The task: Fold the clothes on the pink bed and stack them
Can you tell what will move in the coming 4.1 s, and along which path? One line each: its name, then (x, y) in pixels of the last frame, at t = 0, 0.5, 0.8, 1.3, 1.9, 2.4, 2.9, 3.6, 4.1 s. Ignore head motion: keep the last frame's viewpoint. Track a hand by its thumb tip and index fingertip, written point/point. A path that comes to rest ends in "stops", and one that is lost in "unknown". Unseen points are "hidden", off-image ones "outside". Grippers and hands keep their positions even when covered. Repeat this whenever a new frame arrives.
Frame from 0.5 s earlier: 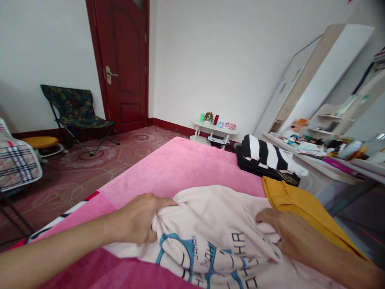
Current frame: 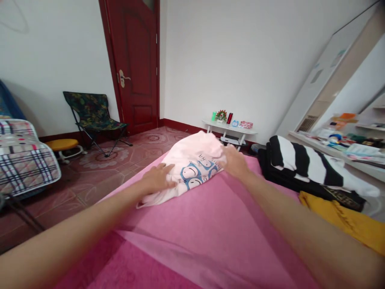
pale pink printed sweatshirt: (191, 165) (192, 170) (195, 181) stops
mustard yellow top: (343, 221) (343, 221) (343, 221) (343, 221) (343, 221) (343, 221) (358, 247) (264, 159) (287, 252)
left hand: (177, 179)/(174, 161) (177, 182)/(172, 167) (169, 196)/(168, 173) outside outside/(281, 288) outside (253, 257)/(255, 241) (202, 191)/(195, 169) (244, 262)/(242, 225)
right hand: (219, 161)/(222, 148) (209, 202)/(211, 188) outside/(254, 265) unknown

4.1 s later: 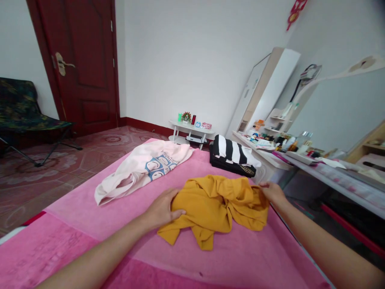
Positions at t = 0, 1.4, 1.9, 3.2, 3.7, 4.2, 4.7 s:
mustard yellow top: (214, 205) (196, 224) (193, 200) (154, 154) (153, 158) (147, 157) (146, 160)

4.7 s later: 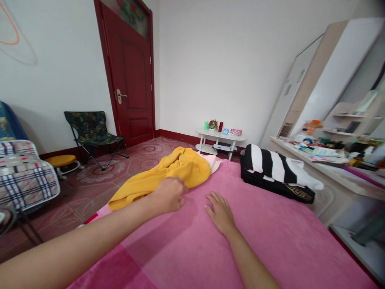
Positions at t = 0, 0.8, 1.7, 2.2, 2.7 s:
black and white striped top: (277, 167) (277, 167) (270, 167) (276, 200) (290, 286)
left hand: (182, 196)/(183, 193) (207, 198)/(208, 188) (209, 201)/(209, 192) (206, 193)/(207, 185) (260, 233)/(271, 227)
right hand: (208, 205)/(207, 196) (214, 205)/(211, 197) (275, 176)/(283, 173) unknown

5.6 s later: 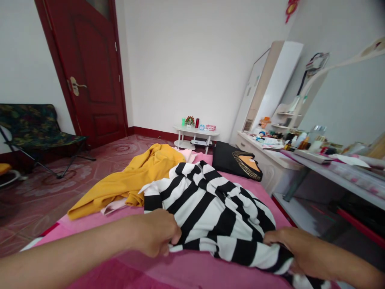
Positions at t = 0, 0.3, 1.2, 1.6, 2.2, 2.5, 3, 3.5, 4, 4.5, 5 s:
black and white striped top: (211, 213) (207, 217) (211, 212) (209, 212) (222, 205) (220, 202) (219, 200) (184, 171) (162, 160) (159, 158) (158, 160)
left hand: (168, 254)/(173, 253) (181, 191)/(189, 182) (193, 210)/(201, 192) (164, 238)/(177, 226) (177, 167)/(180, 168) (189, 210)/(195, 180) (192, 195)/(193, 188) (147, 174)/(156, 163) (154, 172)/(153, 160) (150, 178)/(153, 169) (175, 224)/(187, 221)

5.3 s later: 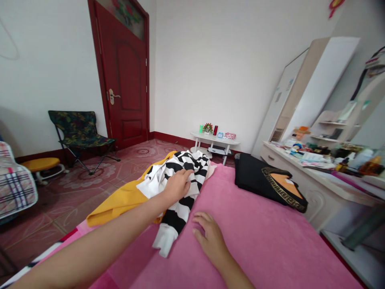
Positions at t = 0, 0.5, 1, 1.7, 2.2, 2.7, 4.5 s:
black top with gold trim: (268, 181) (268, 181) (268, 181) (268, 181) (268, 181) (268, 181) (254, 276)
left hand: (190, 184)/(195, 174) (187, 164)/(186, 163) (137, 178)/(140, 169) (165, 208)/(171, 206) (187, 216)/(188, 211) (201, 196)/(205, 190) (247, 231)/(237, 208)
right hand: (197, 231)/(191, 223) (201, 226)/(195, 228) (201, 226)/(194, 227) (201, 227)/(195, 228) (201, 227)/(195, 228) (209, 217)/(204, 213) outside

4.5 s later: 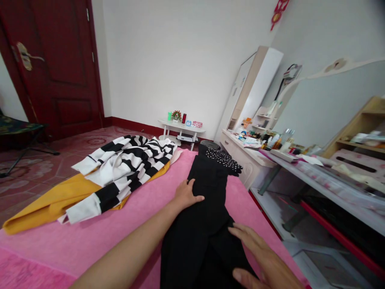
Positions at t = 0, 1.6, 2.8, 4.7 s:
black top with gold trim: (205, 225) (205, 236) (179, 219) (205, 234)
left hand: (202, 196)/(196, 182) (173, 223)/(174, 207) (136, 185)/(133, 186) (171, 190)/(182, 182)

